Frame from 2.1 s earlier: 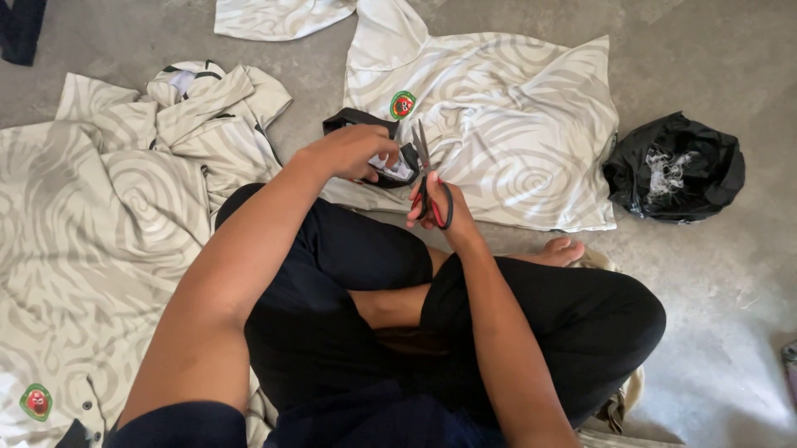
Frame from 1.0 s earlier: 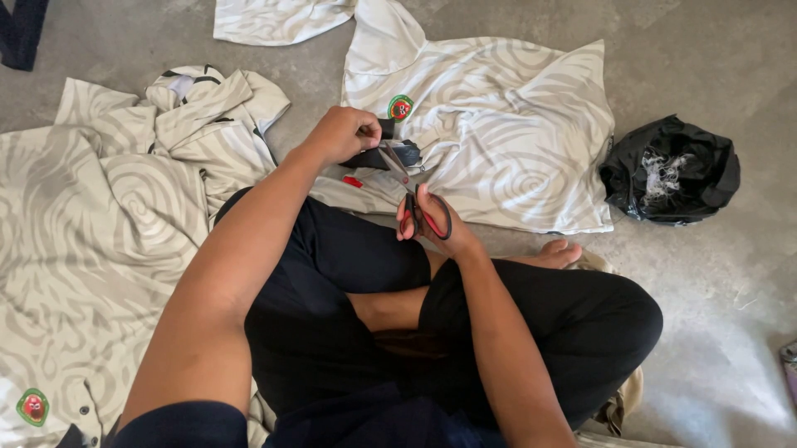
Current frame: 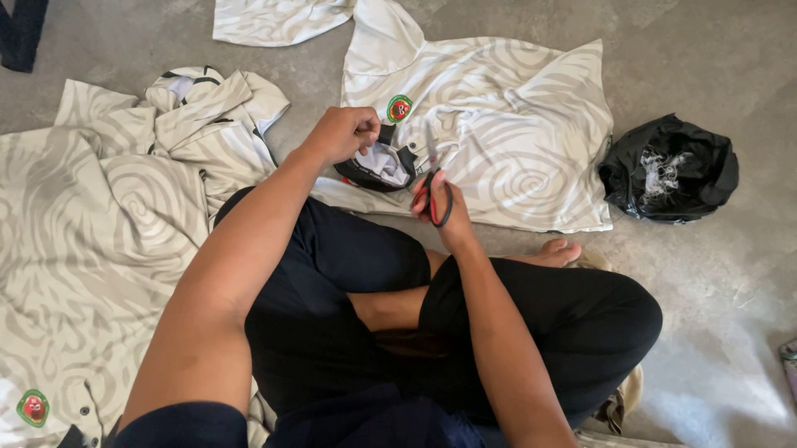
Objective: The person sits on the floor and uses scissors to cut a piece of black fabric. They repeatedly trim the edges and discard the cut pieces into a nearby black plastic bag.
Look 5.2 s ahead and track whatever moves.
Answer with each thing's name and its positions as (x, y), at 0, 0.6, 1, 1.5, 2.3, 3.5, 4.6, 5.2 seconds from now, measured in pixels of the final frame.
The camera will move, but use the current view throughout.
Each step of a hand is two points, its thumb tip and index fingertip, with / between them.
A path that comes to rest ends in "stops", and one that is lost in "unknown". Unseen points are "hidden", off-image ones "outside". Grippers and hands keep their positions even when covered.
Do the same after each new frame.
red and black scissors: (433, 178) (459, 174) (598, 148) (728, 160) (731, 146) (454, 160) (439, 168) (429, 159)
left hand: (374, 137)/(374, 139) (387, 147)/(386, 154) (467, 175)/(463, 174) (651, 200)/(654, 194) (559, 201)/(579, 187) (402, 165)/(403, 150) (396, 178)/(396, 169) (388, 151)/(388, 139)
right hand: (441, 169)/(413, 192) (445, 178)/(444, 199) (579, 170)/(575, 187) (718, 174)/(677, 154) (728, 160)/(677, 140) (431, 160)/(433, 177) (416, 180)/(429, 169) (421, 176)/(430, 163)

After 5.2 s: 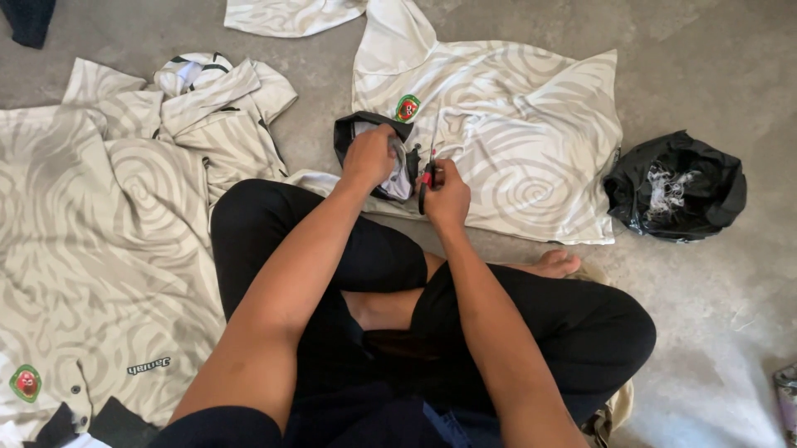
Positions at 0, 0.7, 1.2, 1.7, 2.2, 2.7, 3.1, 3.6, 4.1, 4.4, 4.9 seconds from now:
red and black scissors: (431, 162) (441, 147) (457, 146) (459, 140) (477, 143) (476, 141) (481, 141) (479, 142) (479, 140) (481, 141) (428, 183)
cream swirl-patterned shirt with black collar: (479, 137) (489, 124) (488, 135) (492, 137) (494, 138) (496, 137) (496, 139) (497, 141) (499, 136) (500, 138) (492, 143)
left hand: (390, 151)/(391, 138) (414, 155)/(417, 135) (405, 136)/(409, 117) (407, 128)/(407, 129) (415, 136)/(415, 133) (414, 134)/(414, 130) (424, 163)/(423, 152) (421, 156)/(422, 154) (423, 149)/(421, 146) (418, 148)/(416, 146) (407, 128)/(409, 132)
right hand: (421, 178)/(432, 165) (418, 161)/(441, 148) (435, 163)/(450, 149) (439, 163)/(460, 145) (446, 155)/(460, 147) (448, 156)/(465, 144) (448, 157)/(466, 145) (446, 158)/(465, 144) (447, 154)/(468, 141) (464, 153)/(479, 147) (431, 187)/(403, 200)

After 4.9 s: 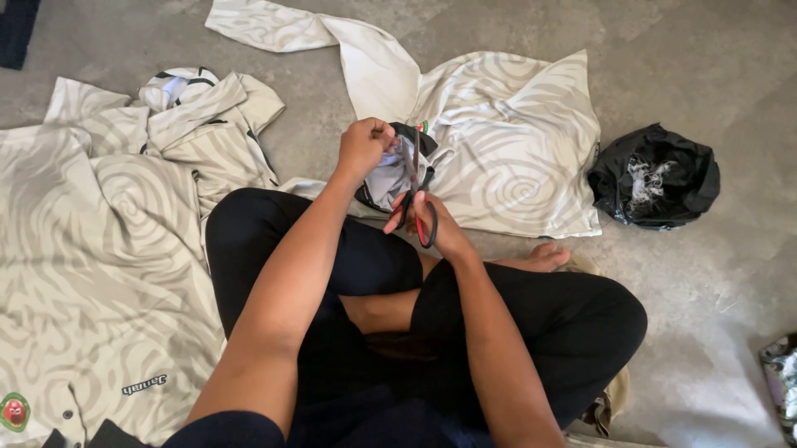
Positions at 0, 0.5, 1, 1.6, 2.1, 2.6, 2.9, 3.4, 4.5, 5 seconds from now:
red and black scissors: (415, 184) (412, 185) (414, 181) (415, 181) (404, 183) (405, 180) (404, 180) (402, 182) (409, 177) (467, 171)
left hand: (391, 132)/(393, 136) (391, 132)/(394, 137) (389, 133)/(392, 137) (381, 129)/(382, 129) (379, 125)/(381, 128) (380, 130)/(383, 131) (378, 131)/(382, 132) (372, 127)/(379, 129) (366, 124)/(370, 124) (391, 128)/(394, 127)
right hand: (418, 188)/(391, 202) (413, 181)/(388, 202) (419, 179)/(394, 202) (418, 183)/(398, 203) (409, 183)/(383, 216) (410, 180)/(386, 209) (407, 181)/(386, 208) (405, 185)/(384, 210) (411, 180)/(390, 202) (469, 170)/(440, 181)

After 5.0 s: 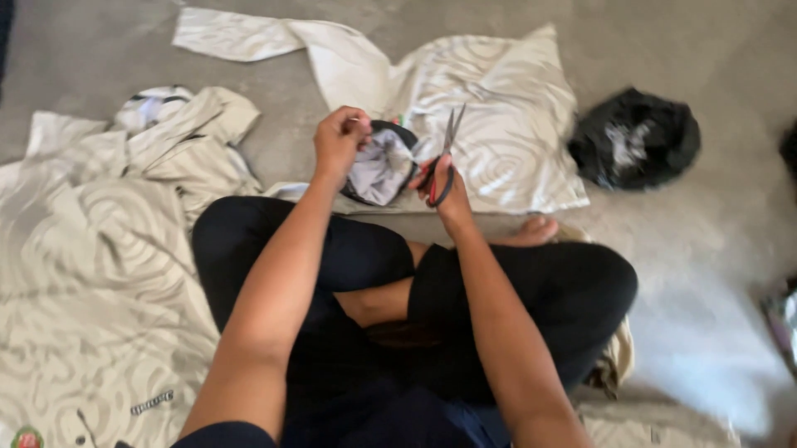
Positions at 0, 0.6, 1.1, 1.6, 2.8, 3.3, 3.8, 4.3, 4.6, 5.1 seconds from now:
red and black scissors: (445, 156) (594, 134) (660, 103) (670, 95) (440, 143) (414, 144) (423, 146) stops
left hand: (366, 122)/(368, 120) (495, 160)/(494, 162) (660, 151)/(661, 156) (641, 132)/(682, 124) (371, 169)/(376, 156) (381, 172)/(390, 144) (384, 178)/(390, 156) (399, 186)/(394, 177) (401, 185)/(393, 180) (391, 170)/(390, 175)
right hand: (446, 153)/(420, 168) (574, 154)/(578, 154) (634, 121)/(636, 116) (640, 124)/(650, 103) (435, 162)/(446, 139) (398, 167)/(420, 141) (410, 169)/(432, 142) (409, 166)/(435, 144) (401, 167)/(425, 146) (411, 159)/(432, 140)

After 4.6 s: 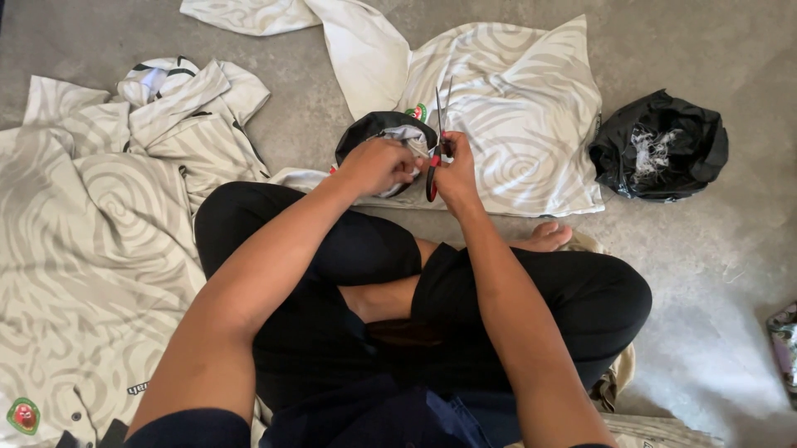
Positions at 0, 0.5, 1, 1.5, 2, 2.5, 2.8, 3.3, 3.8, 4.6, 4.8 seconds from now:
red and black scissors: (440, 139) (440, 138) (414, 175) (413, 175) (416, 171) (493, 149) (567, 140) (720, 131) (755, 136) (462, 141) (456, 138)
left hand: (414, 179)/(406, 173) (405, 162)/(403, 167) (387, 123)/(386, 130) (383, 117)/(383, 123) (382, 115)/(384, 124) (397, 129)/(394, 146) (520, 151)/(517, 155) (676, 146)/(656, 157) (696, 145)/(704, 135) (382, 144)/(383, 146) (385, 144)/(393, 139)
right hand: (415, 160)/(441, 138) (426, 151)/(449, 132) (417, 183)/(401, 198) (427, 175)/(396, 207) (427, 170)/(407, 210) (490, 151)/(467, 160) (552, 163)/(553, 173) (685, 149)/(682, 147) (729, 155)/(712, 146) (458, 163)/(471, 154) (446, 167)/(460, 148)

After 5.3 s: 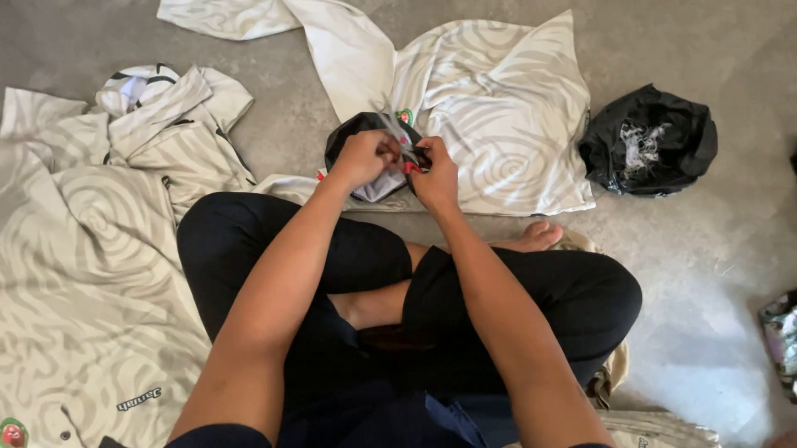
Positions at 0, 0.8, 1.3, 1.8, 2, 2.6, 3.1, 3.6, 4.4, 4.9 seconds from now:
red and black scissors: (405, 144) (461, 141) (466, 139) (472, 137) (469, 136) (472, 136) (474, 137) (469, 131) (413, 186) (412, 182)
left hand: (391, 155)/(397, 151) (394, 161)/(398, 133) (407, 176)/(402, 135) (410, 164)/(405, 142) (409, 153)/(403, 142) (405, 154)/(403, 146) (401, 146)/(400, 145) (398, 139)/(399, 140) (393, 126)/(396, 130) (395, 128)/(397, 130)
right hand: (407, 167)/(419, 148) (424, 158)/(440, 148) (428, 158)/(444, 148) (432, 151)/(450, 143) (429, 153)/(448, 145) (430, 152)/(448, 143) (434, 148)/(453, 142) (443, 139)/(465, 125) (398, 194)/(401, 219) (412, 177)/(394, 207)

